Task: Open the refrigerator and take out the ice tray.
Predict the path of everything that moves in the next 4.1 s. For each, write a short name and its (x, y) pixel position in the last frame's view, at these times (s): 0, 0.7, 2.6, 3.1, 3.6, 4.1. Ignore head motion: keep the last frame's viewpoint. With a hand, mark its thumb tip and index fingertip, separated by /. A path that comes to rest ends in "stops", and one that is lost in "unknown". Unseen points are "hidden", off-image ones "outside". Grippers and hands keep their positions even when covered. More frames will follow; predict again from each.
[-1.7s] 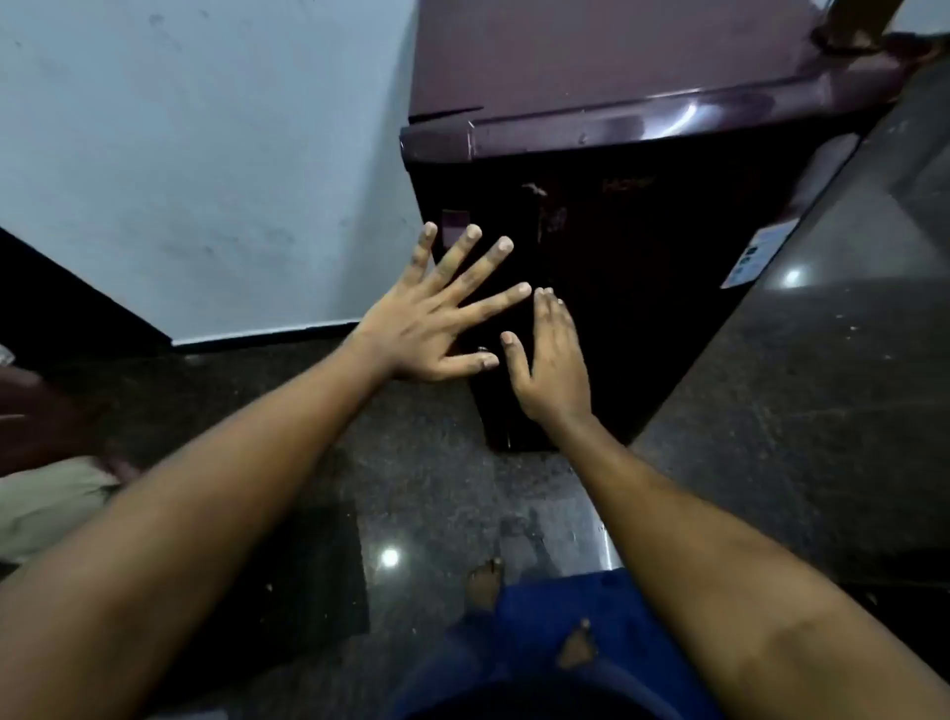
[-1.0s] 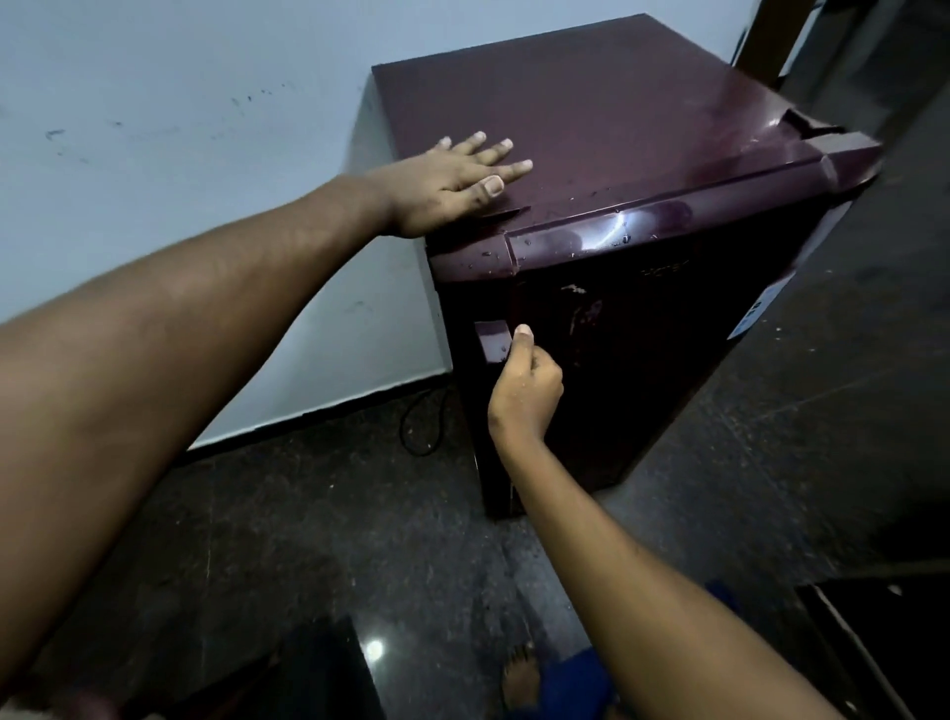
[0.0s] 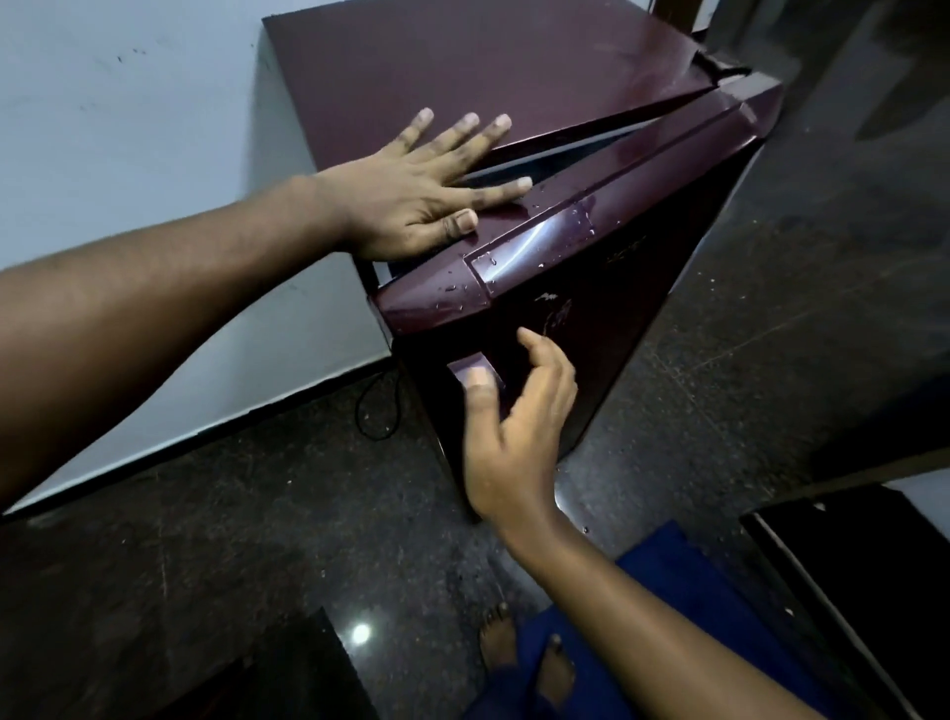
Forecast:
maroon refrigerator door: (586, 304) (762, 394) (717, 303) stops
white ice tray: hidden (495, 200) (495, 200) (506, 209) (518, 218) (580, 341)
left hand: (480, 213)/(527, 172) (843, 384)/(926, 344) (433, 192)/(421, 183) unknown
right hand: (483, 374)/(518, 336) (809, 463)/(938, 412) (547, 173)/(539, 176) unknown

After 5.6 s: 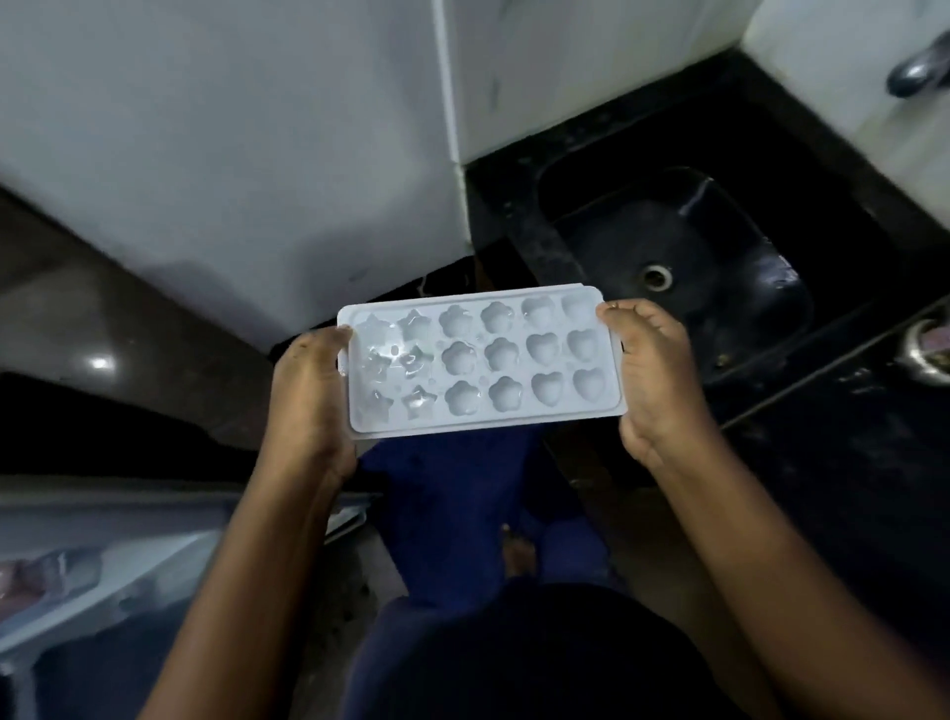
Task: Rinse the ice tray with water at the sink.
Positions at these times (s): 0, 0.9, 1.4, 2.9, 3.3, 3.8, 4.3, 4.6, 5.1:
white ice tray: (482, 361) (684, 209) (749, 156) (750, 138) (744, 135) (747, 140) (756, 139) (792, 159) (857, 202)
chrome tap knob: (908, 77) (908, 77) (908, 77) (908, 77) (907, 67) (914, 56) stops
left hand: (351, 342)/(373, 336) (627, 113)/(629, 129) (678, 86)/(696, 88) (708, 55)/(715, 78) (698, 55)/(710, 77) (707, 56)/(718, 82) (713, 63)/(724, 89) (744, 84)/(761, 103) (810, 110)/(820, 138)
right hand: (597, 305)/(593, 319) (808, 239)/(798, 237) (837, 207)/(847, 181) (931, 72)/(907, 81) (917, 72)/(919, 51) (887, 127)/(844, 151) (853, 158)/(843, 155) (888, 188)/(882, 177) outside/(949, 237)

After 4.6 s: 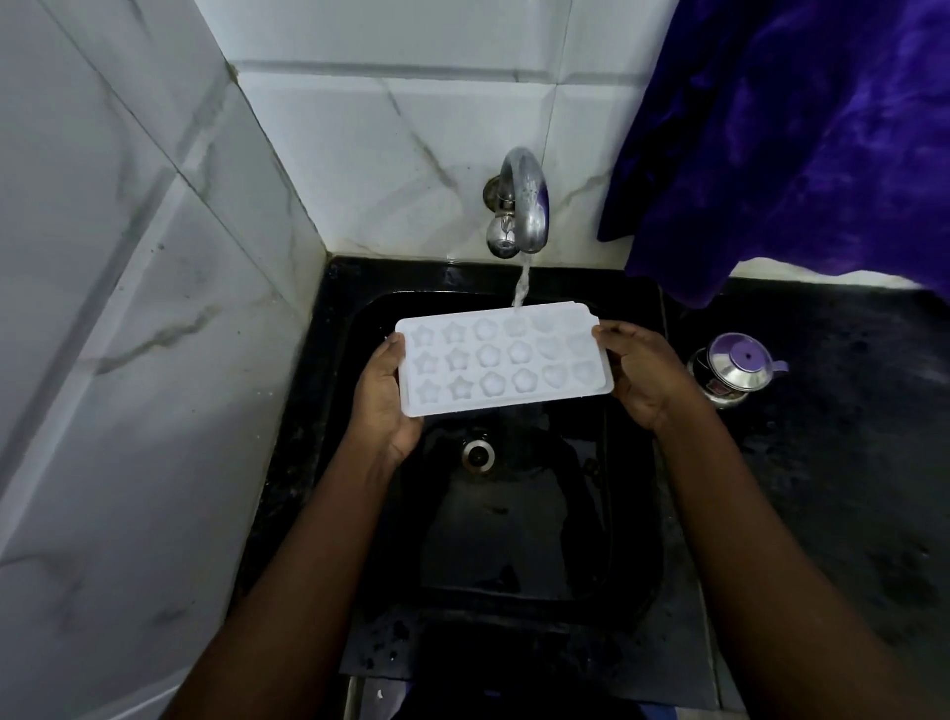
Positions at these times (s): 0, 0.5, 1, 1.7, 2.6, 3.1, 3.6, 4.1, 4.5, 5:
white ice tray: (503, 358) (576, 344) (535, 317) (441, 330) (595, 309) (499, 318) (484, 335) (519, 337) (477, 365) (466, 437)
left hand: (403, 341)/(430, 335) (477, 322)/(500, 322) (437, 304)/(470, 304) (345, 315)/(382, 311) (505, 270)/(537, 276) (386, 284)/(446, 296) (360, 312)/(420, 318) (405, 305)/(462, 319) (355, 334)/(423, 340) (337, 400)/(406, 409)
right hand: (592, 334)/(583, 334) (664, 328)/(654, 323) (616, 300)/(608, 291) (527, 310)/(522, 307) (684, 308)/(676, 297) (582, 299)/(574, 291) (504, 234)/(515, 240) (502, 231)/(511, 246) (532, 227)/(524, 241) (536, 411)/(533, 399)

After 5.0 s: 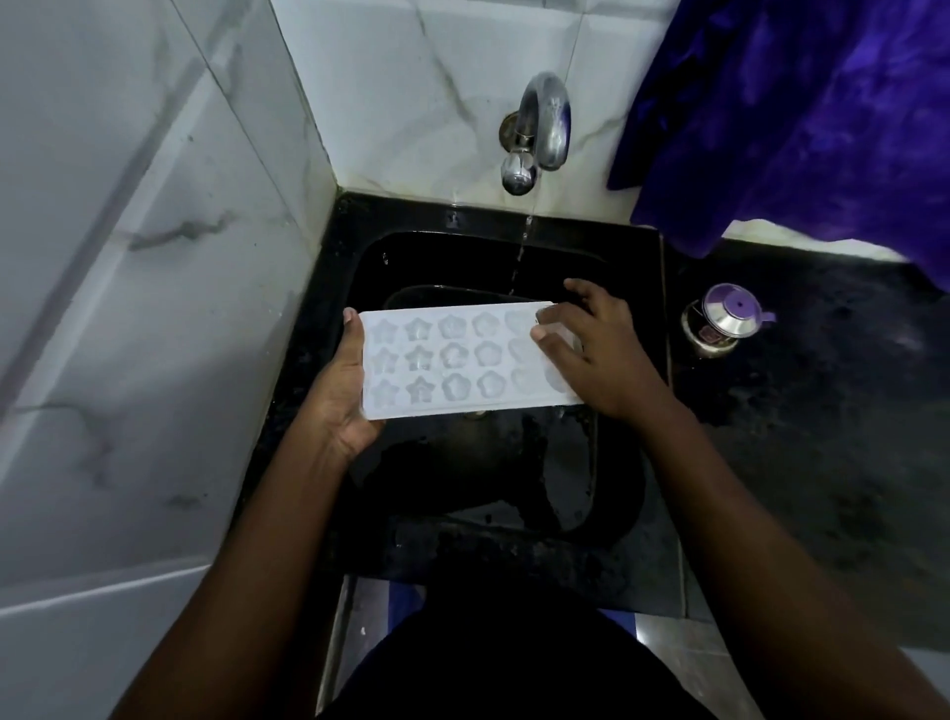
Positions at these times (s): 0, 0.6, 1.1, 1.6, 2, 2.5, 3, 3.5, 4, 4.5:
white ice tray: (472, 358) (467, 386) (473, 391) (474, 394) (468, 381) (478, 387) (479, 379) (479, 373) (480, 346) (483, 321)
left hand: (352, 311)/(416, 328) (342, 333)/(407, 350) (345, 335)/(412, 351) (345, 337)/(413, 354) (334, 328)/(402, 341) (342, 325)/(416, 343) (339, 322)/(414, 339) (337, 306)/(414, 325) (335, 279)/(410, 299) (332, 247)/(409, 272)
right hand: (541, 333)/(537, 324) (532, 359)/(538, 352) (547, 361)/(551, 356) (550, 370)/(554, 360) (543, 370)/(545, 348) (521, 375)/(523, 358) (520, 369)/(521, 344) (522, 359)/(520, 343) (527, 328)/(524, 315) (525, 304)/(530, 288)

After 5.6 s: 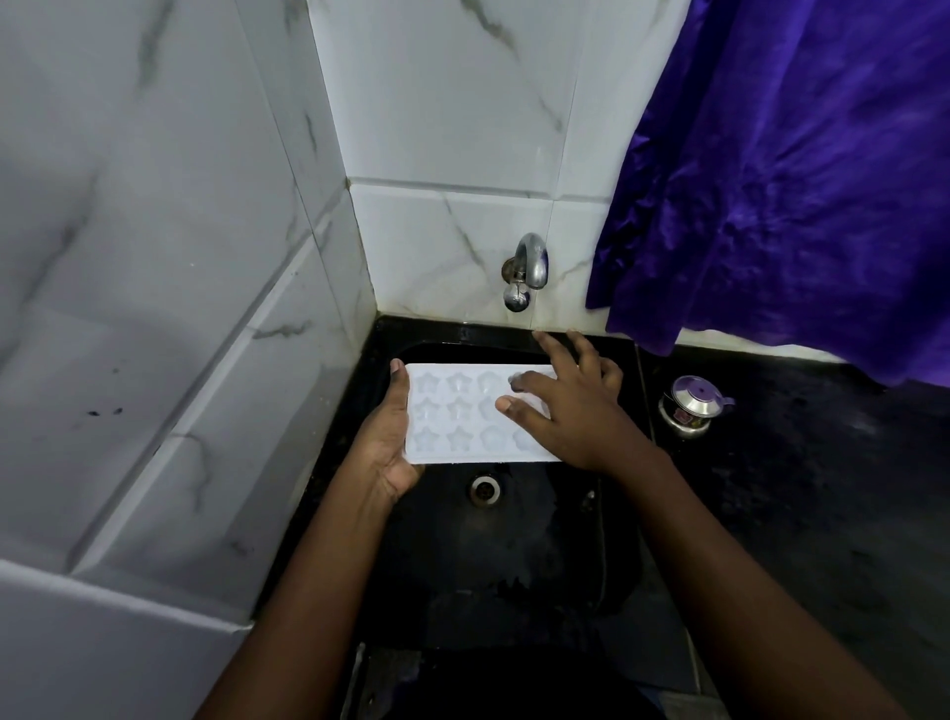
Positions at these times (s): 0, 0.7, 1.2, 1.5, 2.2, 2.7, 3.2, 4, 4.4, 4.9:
white ice tray: (508, 413) (505, 417) (502, 421) (498, 421) (505, 433) (496, 438) (498, 446) (480, 449) (484, 441) (482, 438)
left hand: (399, 359)/(453, 380) (393, 367)/(451, 385) (390, 374)/(450, 391) (387, 375)/(448, 390) (393, 389)/(459, 406) (382, 397)/(448, 411) (392, 403)/(447, 423) (375, 407)/(424, 430) (375, 396)/(421, 417) (377, 398)/(426, 416)
right hand: (507, 395)/(511, 389) (474, 413)/(479, 393) (467, 410)/(476, 398) (465, 405)/(473, 397) (439, 425)/(452, 412) (431, 430)/(442, 419) (417, 437)/(412, 429) (400, 449)/(397, 436) (400, 475)/(399, 452) (405, 464)/(404, 453)

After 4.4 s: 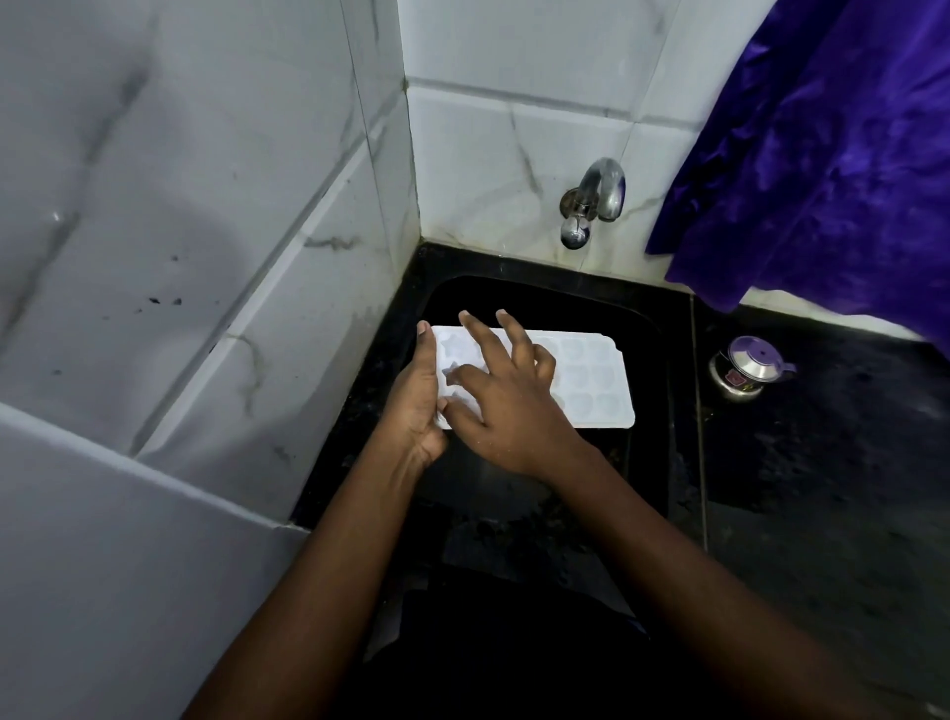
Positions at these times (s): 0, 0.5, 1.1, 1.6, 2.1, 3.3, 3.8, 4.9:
left hand: (426, 320)/(468, 348) (426, 323)/(473, 348) (429, 326)/(476, 347) (424, 319)/(474, 345) (427, 318)/(474, 347) (429, 313)/(484, 336) (436, 316)/(490, 337) (426, 313)/(482, 333)
right hand: (448, 402)/(446, 380) (452, 391)/(450, 381) (453, 396)/(451, 382) (472, 387)/(480, 375) (473, 380)/(480, 375) (507, 370)/(512, 362) (514, 370)/(518, 364) (536, 368)/(540, 363)

